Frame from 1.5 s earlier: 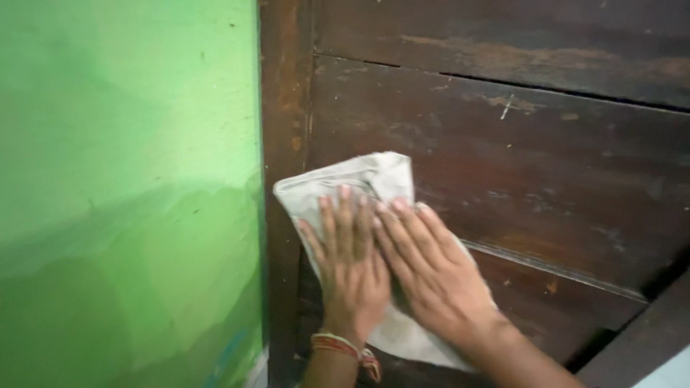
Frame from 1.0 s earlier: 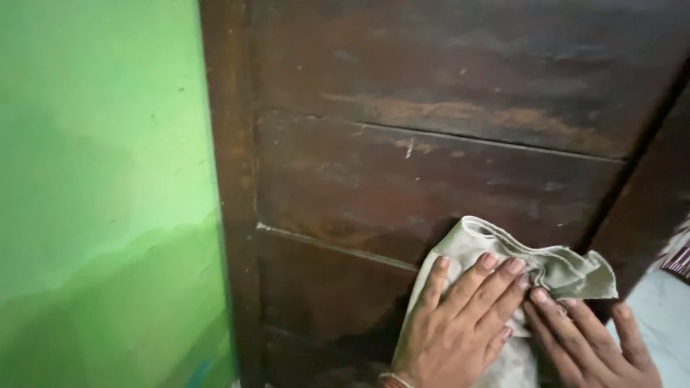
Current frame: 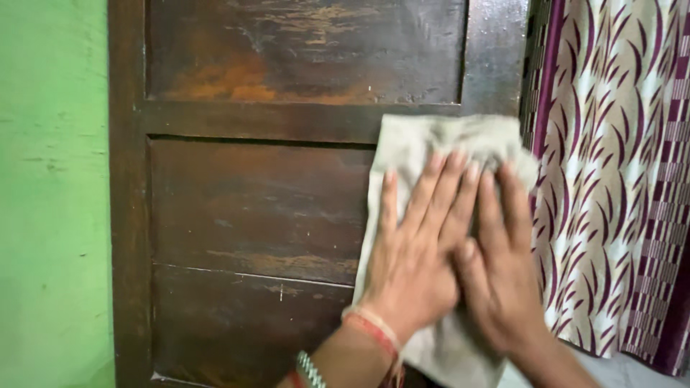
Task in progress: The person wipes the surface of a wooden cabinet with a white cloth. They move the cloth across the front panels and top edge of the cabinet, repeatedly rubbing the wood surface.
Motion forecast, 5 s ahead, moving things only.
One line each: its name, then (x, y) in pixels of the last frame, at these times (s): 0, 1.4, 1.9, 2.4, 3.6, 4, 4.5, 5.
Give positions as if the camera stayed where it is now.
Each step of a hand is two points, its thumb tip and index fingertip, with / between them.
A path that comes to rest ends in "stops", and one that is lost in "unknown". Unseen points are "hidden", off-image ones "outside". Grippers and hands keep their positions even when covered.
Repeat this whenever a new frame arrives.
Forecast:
white cloth: (447, 242) (402, 124) (215, 125) (145, 140) (332, 136) (193, 147) (122, 122) (123, 167)
left hand: (468, 240)/(471, 170) (388, 105)/(389, 22) (207, 110)/(174, 25) (111, 126)/(72, 48) (321, 126)/(307, 52) (176, 130)/(147, 66) (78, 100)/(33, 33) (95, 155)/(58, 98)
right hand: (462, 238)/(490, 173) (362, 110)/(403, 18) (159, 119)/(189, 18) (65, 146)/(86, 44) (321, 134)/(325, 49) (173, 136)/(169, 65) (61, 83)/(41, 24) (74, 148)/(49, 85)

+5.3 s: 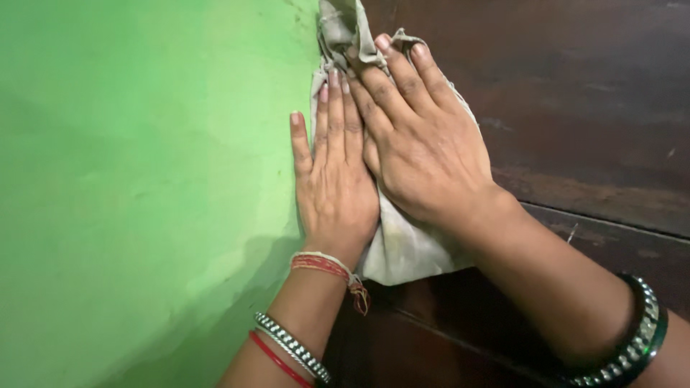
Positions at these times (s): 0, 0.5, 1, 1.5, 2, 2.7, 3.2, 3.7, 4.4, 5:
white cloth: (388, 151) (372, 221) (358, 284) (353, 347) outside outside outside outside outside outside
left hand: (358, 143)/(342, 83) (352, 208)/(329, 163) (338, 274)/(314, 235) (340, 336)/(312, 301) outside/(291, 362) outside outside outside/(294, 380) outside outside
right hand: (361, 133)/(354, 68) (346, 212)/(338, 154) (333, 278)/(323, 230) (326, 352)/(306, 304) outside/(289, 369) outside outside outside outside outside

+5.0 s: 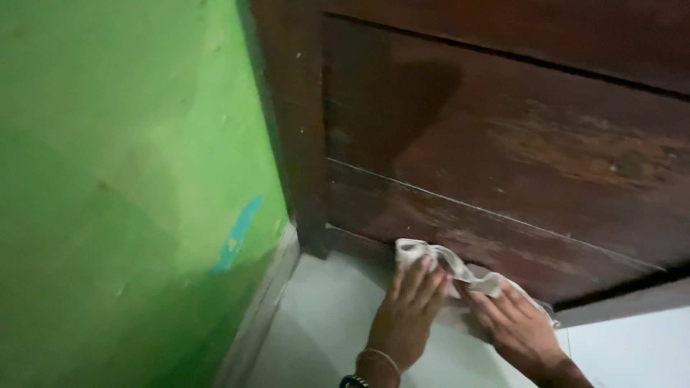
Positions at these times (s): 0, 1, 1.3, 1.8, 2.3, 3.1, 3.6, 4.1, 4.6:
white cloth: (464, 289) (406, 252) (515, 297) (438, 274) (418, 238) (579, 304) outside (558, 320) outside
left hand: (430, 311)/(444, 273) (397, 275)/(396, 244) (481, 305)/(503, 285) (413, 290)/(425, 269) (405, 258)/(402, 230) (553, 320)/(562, 292) (657, 276)/(675, 234) (559, 350)/(567, 316) outside
right hand: (485, 323)/(472, 293) (443, 299)/(429, 260) (574, 338)/(538, 298) (466, 302)/(459, 277) (451, 268)/(439, 250) (622, 324)/(624, 311) outside (583, 360)/(584, 338) outside

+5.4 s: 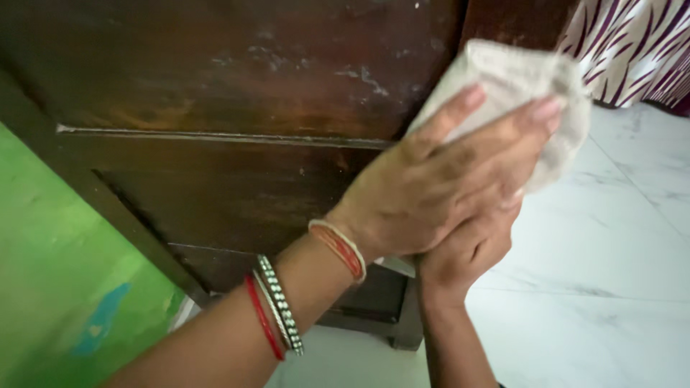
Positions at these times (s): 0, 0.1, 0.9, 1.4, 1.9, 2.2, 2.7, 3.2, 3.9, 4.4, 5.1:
white cloth: (496, 140) (477, 183) (483, 157) (442, 289) (417, 331) (425, 298) (409, 351) (428, 276) (449, 269) (425, 322) (445, 291)
left hand: (501, 196)/(533, 148) (490, 220)/(531, 197) (511, 176)/(533, 155) (434, 316)/(448, 299) (424, 346)/(445, 325) (427, 326)/(448, 314) (420, 355)/(448, 338) (440, 289)/(454, 281) (454, 300)/(474, 287) (414, 344)/(438, 338) (439, 332)/(454, 313)
right hand: (505, 207)/(496, 165) (491, 238)/(479, 202) (508, 211)/(510, 182) (420, 314)/(444, 295) (434, 328)/(450, 321) (431, 325)/(448, 312) (443, 348)/(424, 331) (463, 281)/(457, 256) (446, 324)/(465, 277) (407, 348)/(434, 318) (409, 324)/(435, 291)

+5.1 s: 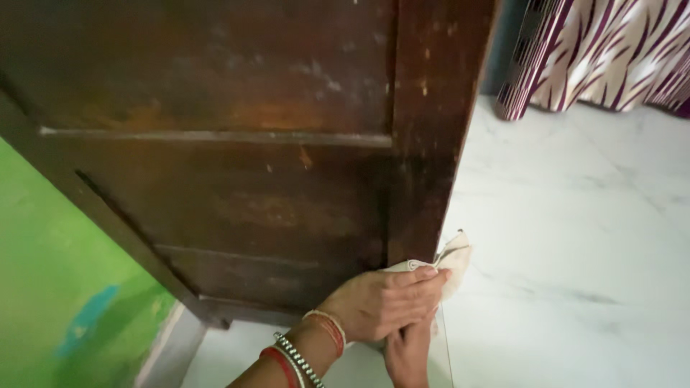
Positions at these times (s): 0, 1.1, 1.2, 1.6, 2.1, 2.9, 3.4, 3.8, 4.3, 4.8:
white cloth: (429, 278) outside outside (343, 62) (132, 81) (57, 112) (299, 119) (231, 105) outside outside
left hand: (418, 316)/(434, 298) outside unknown
right hand: (396, 312)/(422, 279) (398, 64)/outside (387, 29)/outside (324, 155)/(367, 88) (142, 140)/(129, 76) (111, 167)/(60, 122) (344, 179)/(321, 150) (292, 150)/(264, 111) outside outside

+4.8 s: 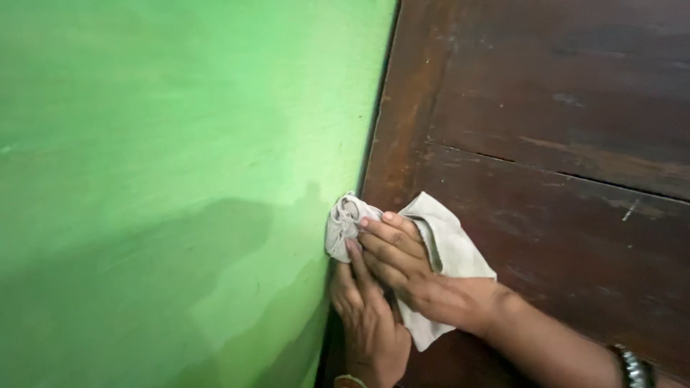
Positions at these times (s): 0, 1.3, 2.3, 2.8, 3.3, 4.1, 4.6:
white cloth: (404, 259) (425, 209) outside outside outside outside (416, 159)
left hand: (395, 289)/(349, 244) (418, 266)/(376, 220) outside outside outside outside (396, 202)/(358, 143)
right hand: (402, 268)/(363, 239) (412, 229)/(361, 195) outside outside outside outside (397, 184)/(371, 130)

